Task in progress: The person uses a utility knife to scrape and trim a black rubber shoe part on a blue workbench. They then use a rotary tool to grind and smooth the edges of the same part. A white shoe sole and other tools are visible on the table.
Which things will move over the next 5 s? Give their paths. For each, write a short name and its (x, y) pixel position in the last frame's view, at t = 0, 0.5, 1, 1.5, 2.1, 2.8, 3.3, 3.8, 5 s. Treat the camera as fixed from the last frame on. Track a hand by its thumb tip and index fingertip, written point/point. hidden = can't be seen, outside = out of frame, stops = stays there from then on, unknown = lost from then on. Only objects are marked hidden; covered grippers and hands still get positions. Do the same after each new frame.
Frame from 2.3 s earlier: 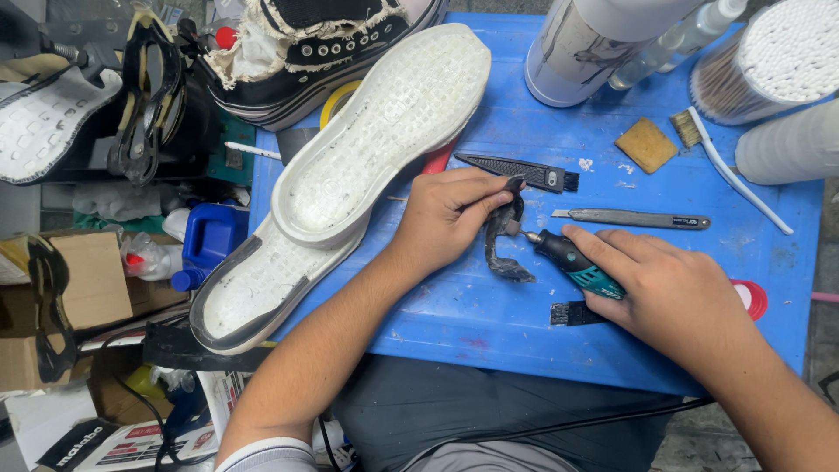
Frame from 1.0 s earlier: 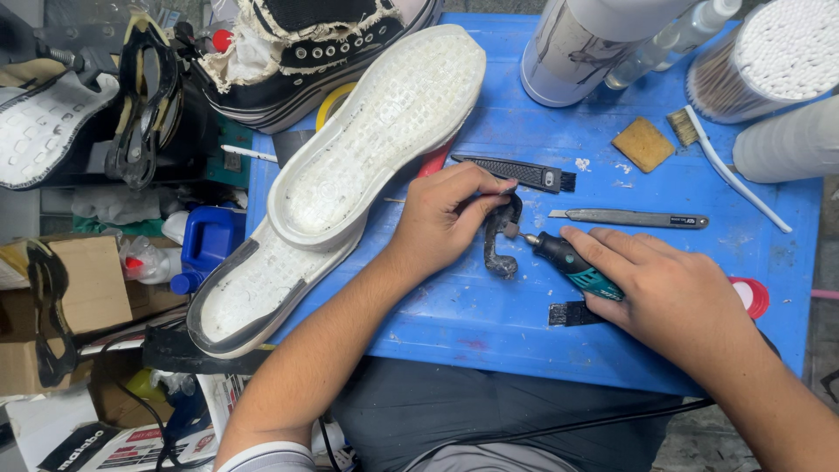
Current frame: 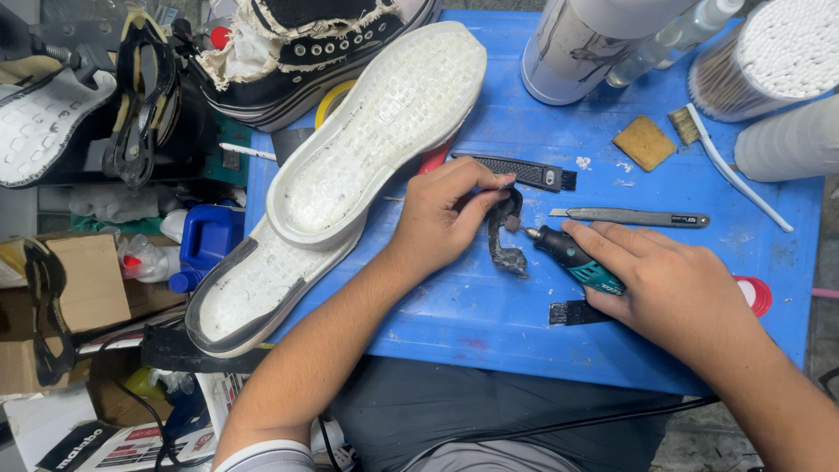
curved black rubber shoe strip: (496, 226) (488, 237) (487, 242) (489, 240) (489, 238) (490, 234) (489, 234) (488, 234) (496, 229)
left hand: (495, 196)/(503, 182) (508, 205)/(515, 186) (509, 206)/(515, 191) (508, 201)/(511, 188) stops

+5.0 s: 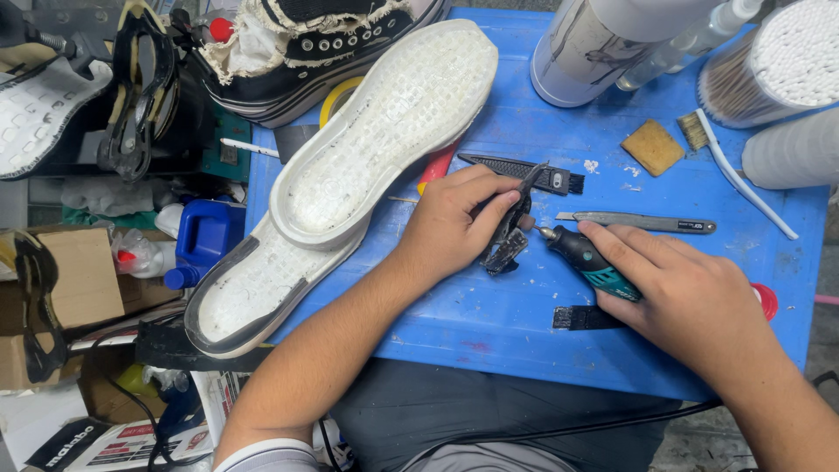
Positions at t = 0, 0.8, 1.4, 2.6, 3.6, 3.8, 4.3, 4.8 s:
curved black rubber shoe strip: (505, 231) (502, 232) (502, 232) (503, 229) (504, 225) (502, 223) (491, 212) (499, 259)
teal and black rotary tool: (604, 274) (596, 272) (597, 270) (593, 279) (593, 272) (592, 274) (589, 280) (588, 270)
left hand: (514, 198)/(516, 187) (511, 194)/(521, 183) (511, 193)/(520, 179) (514, 195)/(515, 183) (512, 190)/(514, 181) (507, 185)/(510, 176) (492, 172)/(493, 168) (510, 195)/(523, 182)
right hand: (598, 300)/(583, 224) (595, 297)/(575, 224) (594, 297)/(573, 220) (589, 308)/(569, 234) (592, 297)/(571, 223) (591, 302)/(571, 226) (587, 309)/(561, 234) (588, 300)/(566, 221)

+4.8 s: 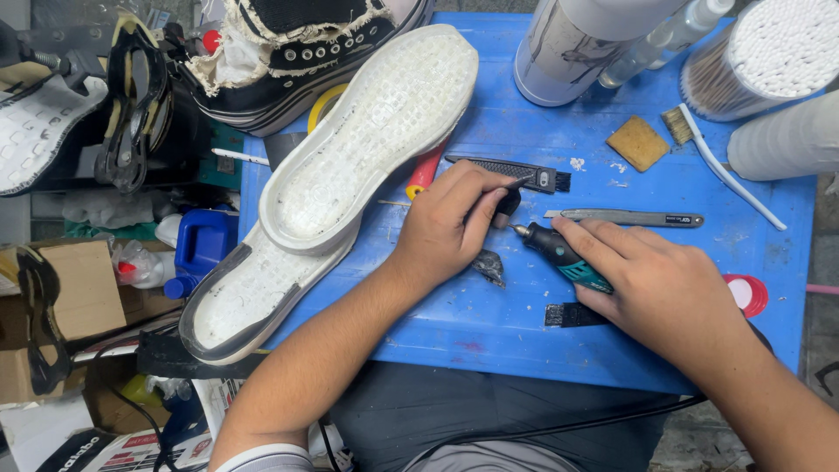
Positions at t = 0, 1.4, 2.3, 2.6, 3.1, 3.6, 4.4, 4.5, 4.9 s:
curved black rubber shoe strip: (488, 260) (478, 233) (483, 217) (480, 256) (454, 242) (459, 248) (452, 238) (452, 240) (456, 245)
teal and black rotary tool: (578, 267) (615, 269) (619, 267) (611, 278) (660, 242) (621, 258) (618, 280) (627, 257) (596, 266)
left hand: (497, 196)/(508, 182) (507, 242)/(521, 252) (483, 220)/(475, 217) (492, 205)/(491, 173) (473, 189)/(480, 162) (481, 186)/(500, 160) (468, 180)/(494, 161) (471, 184)/(495, 164) (478, 179)/(503, 167)
right hand: (580, 297)/(554, 219) (594, 299)/(551, 229) (605, 287)/(557, 229) (596, 306)/(549, 245) (638, 265)/(618, 200) (598, 271)/(593, 191) (609, 287)/(591, 226) (620, 258)/(609, 194) (581, 269)/(577, 190)

